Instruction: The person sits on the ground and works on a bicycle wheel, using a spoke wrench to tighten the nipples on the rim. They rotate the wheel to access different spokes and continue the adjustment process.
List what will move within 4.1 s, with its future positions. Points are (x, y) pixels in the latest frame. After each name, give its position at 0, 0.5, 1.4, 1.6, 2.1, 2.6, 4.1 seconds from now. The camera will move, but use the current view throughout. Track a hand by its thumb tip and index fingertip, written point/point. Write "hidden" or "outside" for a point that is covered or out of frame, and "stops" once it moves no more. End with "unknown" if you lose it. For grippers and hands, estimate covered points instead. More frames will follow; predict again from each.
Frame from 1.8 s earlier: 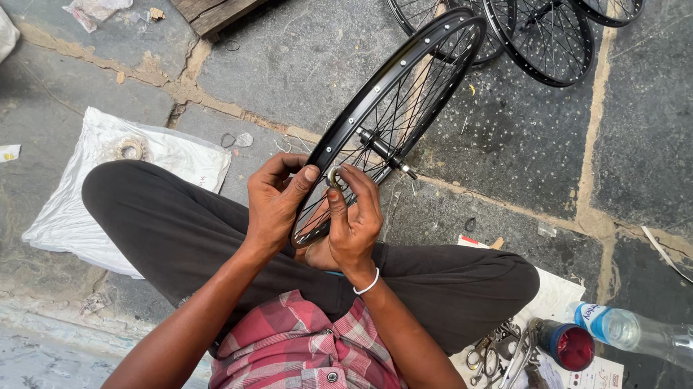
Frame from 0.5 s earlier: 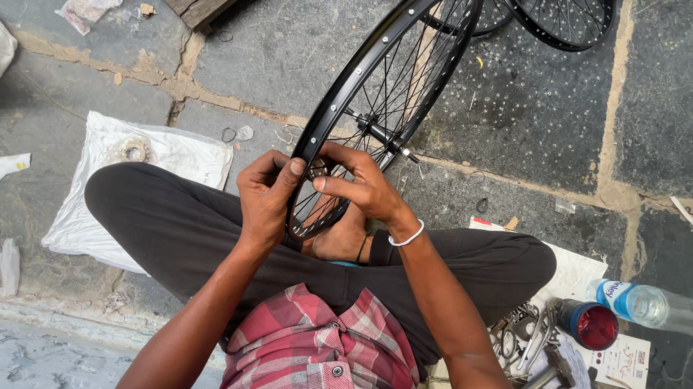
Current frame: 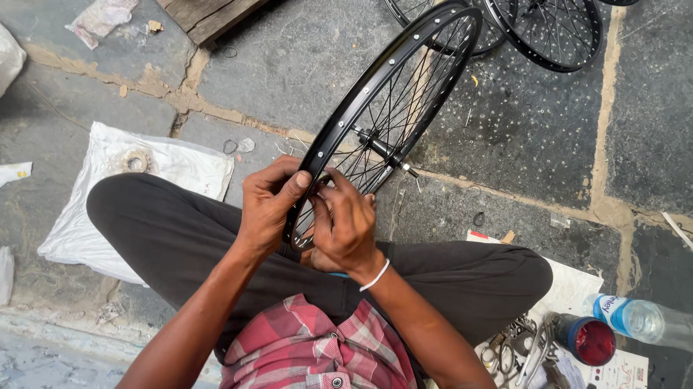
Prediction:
black spoked bicycle wheel: (382, 144) (382, 140) (363, 149) (375, 141) (388, 141) (387, 146) (383, 145)
small round metal spoke wrench: (324, 180) (323, 172) (320, 177) (330, 163) (320, 161) (321, 162) (323, 168)
left hand: (311, 175)/(318, 168) (310, 160)/(311, 162) (309, 143)/(304, 162) (310, 157)/(304, 171) (300, 152)/(298, 154) (304, 159)/(312, 151) (306, 153)/(300, 164)
right hand: (311, 192)/(322, 185) (318, 178)/(331, 167) (320, 182)/(321, 176) (324, 175)/(333, 154) (323, 173)/(316, 153) (307, 162)/(327, 154) (324, 182)/(321, 151)

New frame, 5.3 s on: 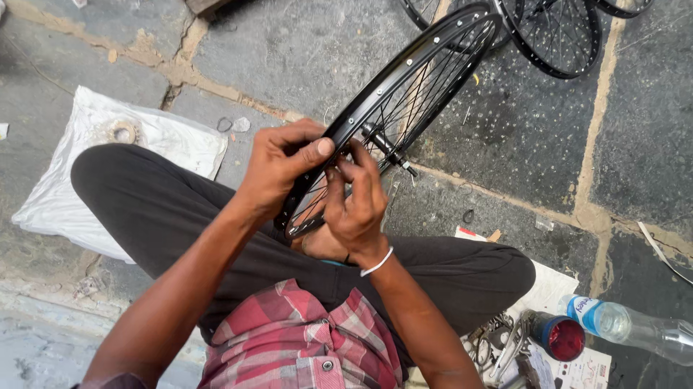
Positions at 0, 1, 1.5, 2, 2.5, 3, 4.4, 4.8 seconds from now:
black spoked bicycle wheel: (384, 140) (413, 140) (413, 138) (407, 141) (400, 148) (397, 139) (388, 131) (392, 138)
small round metal spoke wrench: (340, 160) (356, 149) (352, 132) (346, 130) (343, 149) (345, 139) (333, 156) (340, 163)
left hand: (329, 145)/(338, 143) (334, 119)/(343, 141) (335, 128)/(320, 141) (335, 127)/(338, 119) (339, 137)/(344, 131) (335, 123)/(329, 127) (314, 150)/(321, 149) (325, 152)/(326, 152)
right hand: (334, 168)/(344, 163) (344, 157)/(360, 149) (342, 138)/(344, 117) (334, 167)/(356, 132) (330, 152)/(350, 149) (333, 147)/(356, 141) (324, 167)/(340, 144) (333, 159)/(349, 153)

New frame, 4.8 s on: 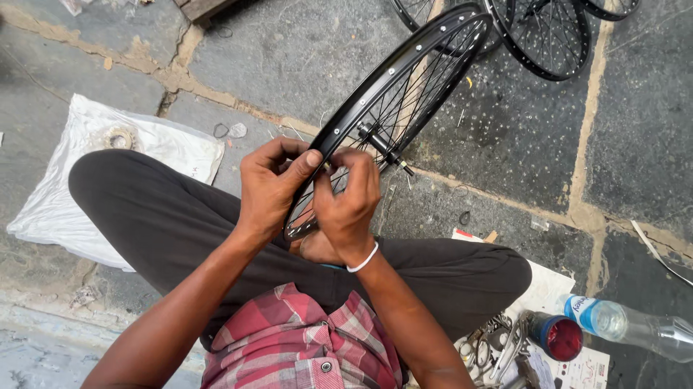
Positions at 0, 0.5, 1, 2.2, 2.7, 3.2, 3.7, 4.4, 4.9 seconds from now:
black spoked bicycle wheel: (381, 140) (381, 147) (374, 138) (379, 141) (376, 145) (379, 138) (365, 133) (362, 129) (347, 141)
small round metal spoke wrench: (329, 166) (330, 170) (318, 162) (315, 166) (322, 175) (334, 162) (349, 165) (356, 169) (353, 152)
left hand: (313, 156)/(315, 155) (315, 163)/(325, 160) (304, 145)/(301, 160) (301, 153)/(299, 159) (311, 161)/(315, 156) (312, 155)/(315, 143) (328, 180)/(319, 157) (336, 176)/(321, 144) (315, 122)/(297, 157)
right hand: (322, 162)/(338, 157) (320, 171)/(338, 164) (314, 164)/(328, 160) (319, 180)/(307, 150) (313, 181)/(324, 175) (320, 149)/(336, 146) (337, 170)/(343, 155) (331, 157)/(345, 137) (349, 167)/(363, 150)

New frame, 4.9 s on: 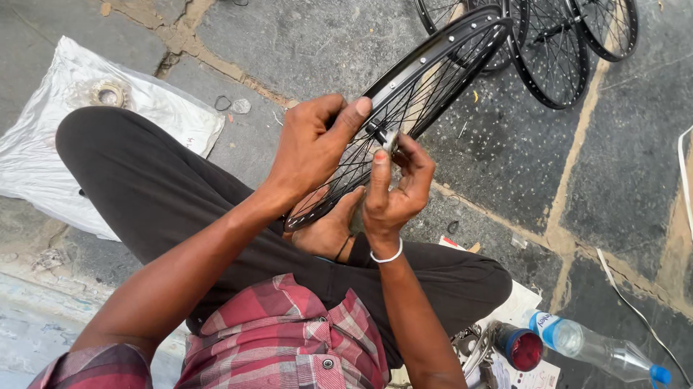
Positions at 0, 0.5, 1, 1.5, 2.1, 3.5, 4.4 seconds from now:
black spoked bicycle wheel: (392, 130) (410, 129) (424, 135) (426, 144) (431, 140) (424, 155) (429, 138)
small round metal spoke wrench: (390, 143) (355, 136) (363, 148) (358, 161) hidden hidden (382, 135)
left hand: (365, 103)/(334, 136) (337, 123)/(327, 140) (351, 137)/(351, 127) (355, 149)/(361, 147) (358, 144)/(355, 146) (361, 136)/(341, 145) (373, 119)/(369, 111)
right hand: (383, 157)/(400, 143) (362, 161)/(360, 151) (363, 145)/(374, 136) (353, 166)/(374, 157) (367, 158)/(375, 147) (369, 147)/(374, 124) (363, 138)/(382, 141)

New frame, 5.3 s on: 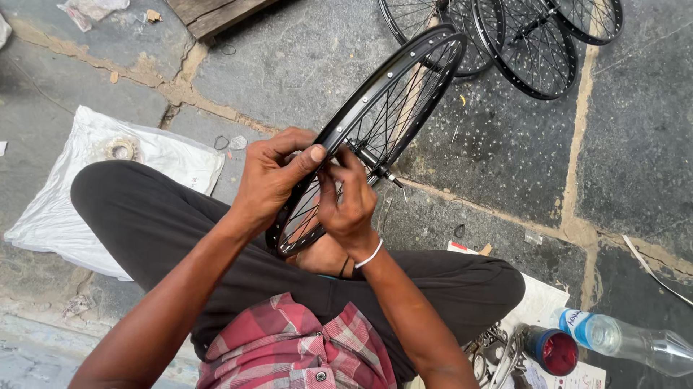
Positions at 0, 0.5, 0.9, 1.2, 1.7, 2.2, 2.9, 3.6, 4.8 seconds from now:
black spoked bicycle wheel: (369, 156) (376, 155) (364, 146) (371, 141) (371, 151) (376, 148) (370, 148) (375, 142) (371, 142)
small round metal spoke wrench: (330, 162) (343, 163) (359, 157) (322, 168) (334, 181) (340, 174) hidden hidden hidden
left hand: (323, 151)/(328, 146) (333, 147)/(328, 141) (340, 115)/(310, 146) (314, 155)/(304, 169) (322, 165)/(324, 166) (327, 161)/(324, 163) (333, 186)/(326, 157) (343, 199)/(336, 169) (332, 178)/(318, 156)
right hand: (327, 167)/(337, 163) (332, 150)/(347, 148) (348, 166)/(362, 152) (328, 190)/(322, 156) (327, 179)/(341, 172) (328, 168)/(343, 157) (330, 192)/(341, 172) (326, 196)/(347, 181) (333, 185)/(338, 164)

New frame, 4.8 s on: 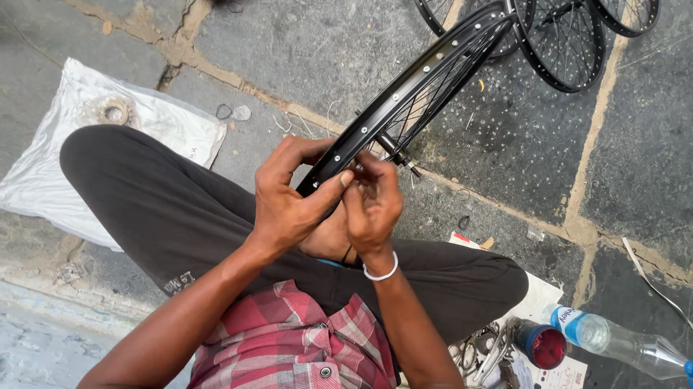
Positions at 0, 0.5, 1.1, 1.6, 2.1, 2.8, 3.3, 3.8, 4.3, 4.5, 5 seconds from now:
black spoked bicycle wheel: (394, 136) (398, 134) (399, 133) (399, 134) (392, 142) (399, 142) (383, 146) (400, 139) stops
small round metal spoke wrench: hidden (370, 185) (380, 159) hidden hidden hidden (392, 169) (385, 167) (377, 164) (378, 165) (382, 167)
left hand: (347, 174)/(332, 146) (352, 192)/(349, 150) (361, 179)/(345, 153) (369, 190)/(356, 156) (374, 194)/(371, 148) (366, 183)/(350, 146) (371, 158)/(357, 122) (367, 187)/(345, 159) (370, 191)/(366, 148) (370, 184)/(368, 139) (370, 192)/(368, 147)
right hand: (345, 177)/(353, 154) (347, 167)/(369, 157) (357, 168)/(372, 149) (373, 176)/(370, 144) (367, 188)/(386, 162) (358, 158)/(376, 143) (380, 178)/(399, 164) (374, 183)/(371, 145) (358, 163)/(385, 154) (360, 170)/(376, 162) (365, 161)/(388, 156)

